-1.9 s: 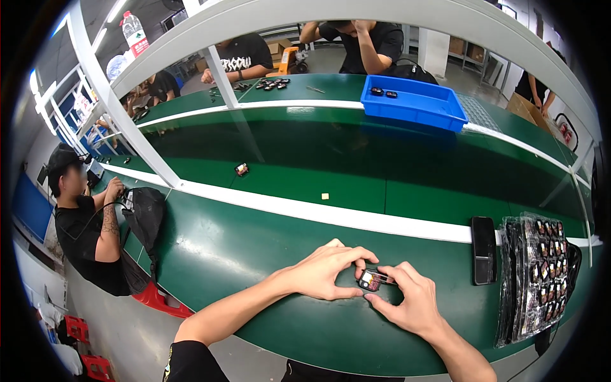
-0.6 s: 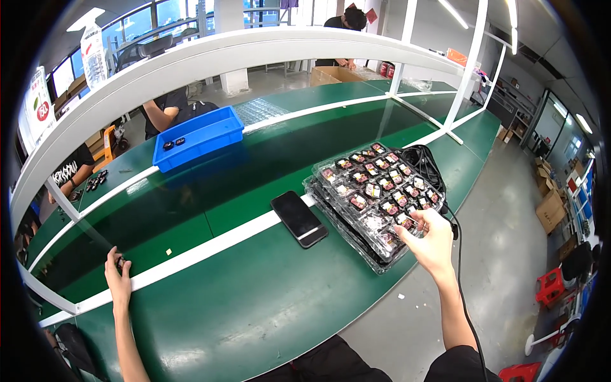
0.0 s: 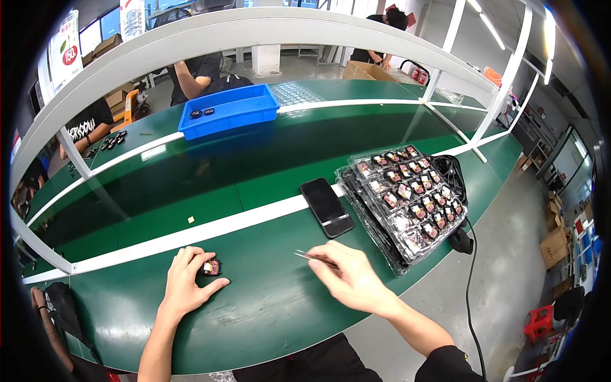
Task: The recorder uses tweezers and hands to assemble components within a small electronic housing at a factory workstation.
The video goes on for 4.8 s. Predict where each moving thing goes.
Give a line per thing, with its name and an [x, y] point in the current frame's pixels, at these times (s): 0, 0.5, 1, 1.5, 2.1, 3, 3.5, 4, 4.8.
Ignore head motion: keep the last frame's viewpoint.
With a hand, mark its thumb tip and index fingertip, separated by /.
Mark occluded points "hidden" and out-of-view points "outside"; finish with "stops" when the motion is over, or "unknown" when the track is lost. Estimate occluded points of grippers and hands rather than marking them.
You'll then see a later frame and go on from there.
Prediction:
metal tweezers: [315, 259] [240, 255] [248, 274] [246, 274] [243, 274] [246, 278] stops
left hand: [224, 281]/[212, 256] [222, 284]/[211, 261] [228, 294]/[224, 269] [228, 293]/[225, 270] [230, 289]/[221, 272] [225, 299]/[223, 277] [225, 299]/[224, 282] stops
right hand: [314, 263]/[312, 256] [243, 259]/[241, 256] [249, 276]/[249, 275] [245, 276]/[244, 275] [246, 278]/[238, 269] [245, 281]/[240, 277] stops

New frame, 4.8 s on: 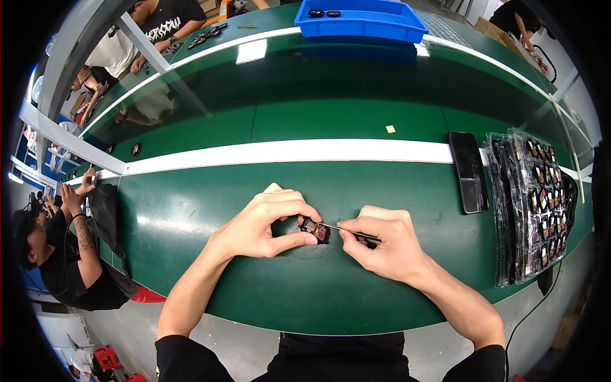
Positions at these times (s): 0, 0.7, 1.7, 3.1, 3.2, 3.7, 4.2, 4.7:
metal tweezers: [349, 231] [350, 229] [347, 226] [370, 247] [374, 251] [478, 258] [533, 264] [527, 269]
small black electronic housing: [316, 230] [312, 229] [327, 224] [354, 248] [360, 252] [472, 247] [529, 256] hidden
left hand: [314, 244]/[317, 224] [315, 245]/[319, 221] [324, 238]/[332, 206] [321, 230]/[329, 202] [321, 230]/[329, 203] [310, 228]/[316, 211] stops
right hand: [347, 234]/[342, 227] [349, 232]/[347, 224] [339, 240]/[338, 217] [348, 259]/[358, 229] [352, 262]/[362, 234] [455, 260]/[477, 231] [517, 258]/[533, 255] [516, 256]/[521, 254]

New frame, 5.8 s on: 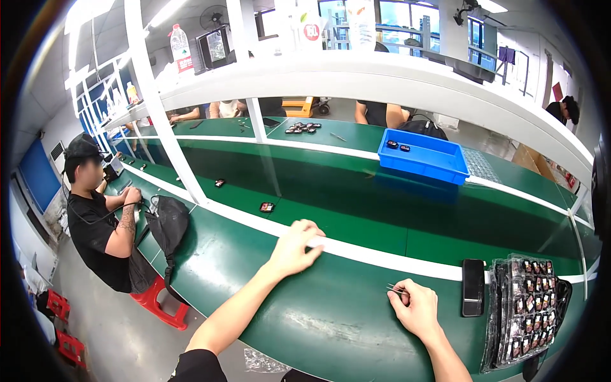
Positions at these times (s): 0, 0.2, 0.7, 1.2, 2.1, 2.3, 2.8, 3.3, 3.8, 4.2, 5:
metal tweezers: [397, 290] [394, 291] [393, 282] [409, 286] [407, 287] [399, 295] [389, 303] [389, 301] [386, 298] [382, 298] [385, 306]
small black electronic housing: [267, 206] [269, 210] [308, 224] [366, 290] [368, 290] [371, 289] [378, 287] [379, 285] [381, 283] [379, 283] [378, 288]
left hand: [322, 247]/[321, 237] [284, 212]/[265, 194] [302, 227]/[304, 209] [366, 296]/[383, 276] [368, 306]/[373, 287] [366, 311]/[372, 292] [363, 311]/[370, 292] [361, 310]/[371, 291] [365, 307]/[370, 290] [364, 307]/[369, 291] [358, 312]/[368, 297]
right hand: [391, 295]/[397, 293] [388, 297]/[394, 296] [391, 285]/[395, 285] [400, 285]/[403, 288] [404, 291]/[402, 285] [394, 297]/[392, 291] [384, 303]/[383, 300] [384, 300]/[384, 298] [386, 302]/[387, 291] [384, 303]/[383, 295] [381, 306]/[379, 301]

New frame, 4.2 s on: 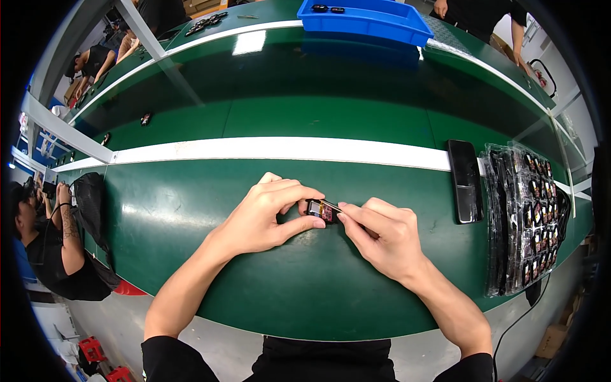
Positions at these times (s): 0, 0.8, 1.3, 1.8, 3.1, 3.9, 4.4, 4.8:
metal tweezers: [342, 211] [349, 221] [346, 225] [349, 219] [325, 218] [376, 230] [518, 162] [480, 170]
small black electronic housing: [320, 210] [315, 220] [312, 221] [311, 217] [317, 219] [368, 224] [513, 157] hidden
left hand: [320, 227]/[321, 202] [312, 236]/[321, 213] [312, 235]/[314, 217] [312, 236]/[315, 207] [296, 231]/[317, 190] [298, 216]/[309, 195] [315, 218]/[323, 202] [320, 204]/[325, 191]
right hand: [348, 217]/[342, 206] [344, 222]/[339, 215] [338, 227]/[334, 219] [342, 223]/[341, 209] [320, 235]/[325, 202] [367, 242]/[381, 205] [508, 162]/[520, 164] [469, 174]/[478, 165]

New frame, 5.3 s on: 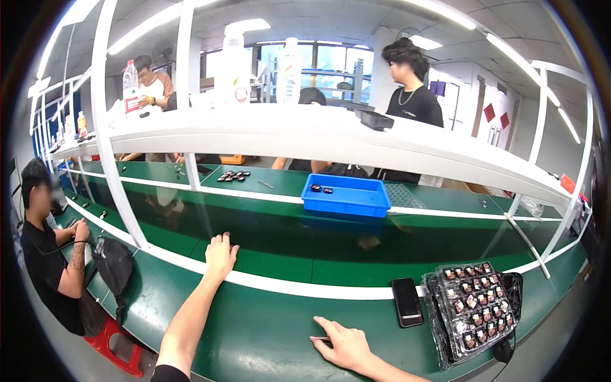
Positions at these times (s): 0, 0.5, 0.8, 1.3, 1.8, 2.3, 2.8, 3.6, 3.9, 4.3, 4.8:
metal tweezers: [321, 338] [343, 310] [343, 314] [339, 325] [329, 331] [325, 331] [326, 329] [324, 330] [323, 332] stops
small black electronic housing: [256, 281] [306, 325] [302, 321] [303, 322] [306, 316] [308, 318] [310, 316] [306, 320] stops
left hand: [237, 248]/[227, 234] [307, 333]/[313, 312] [308, 339]/[311, 316] [305, 342]/[309, 324] [299, 339]/[304, 322] [299, 341]/[308, 322] [303, 339]/[306, 321] [294, 342]/[303, 325] [295, 343]/[304, 327] [295, 342]/[303, 328] [295, 343]/[301, 332]
right hand: [313, 341]/[316, 317] [343, 311]/[337, 318] [346, 315]/[337, 321] [333, 323]/[328, 319] [327, 332]/[327, 332] [323, 332]/[324, 332] [323, 331]/[323, 328] [321, 332]/[319, 327] [321, 334]/[318, 329] stops

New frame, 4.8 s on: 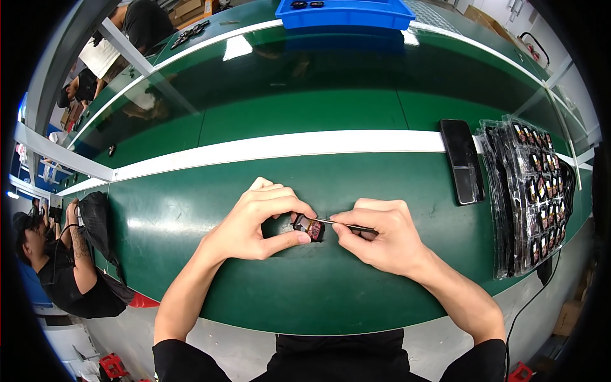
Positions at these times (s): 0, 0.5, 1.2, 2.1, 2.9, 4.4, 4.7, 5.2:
metal tweezers: [344, 224] [343, 230] [350, 219] [326, 221] [535, 157] [373, 186] [377, 186] [382, 181]
small black electronic housing: [308, 227] [308, 228] [311, 219] [316, 228] [525, 158] hidden hidden hidden
small black electronic housing: [112, 150] [112, 150] [112, 150] [112, 150] [112, 150] [112, 150] [133, 140] [186, 122]
left hand: [304, 242]/[311, 221] [306, 243]/[309, 220] [308, 238]/[314, 208] [291, 236]/[304, 201] [305, 234]/[314, 212] [176, 125]/[165, 116] [152, 130]/[141, 129] [192, 125]/[185, 116]
right hand: [338, 228]/[332, 221] [339, 233]/[333, 225] [345, 225]/[344, 216] [324, 243]/[332, 220] [526, 159]/[535, 154] [365, 192]/[371, 174] [367, 194]/[373, 176] [369, 186]/[375, 171]

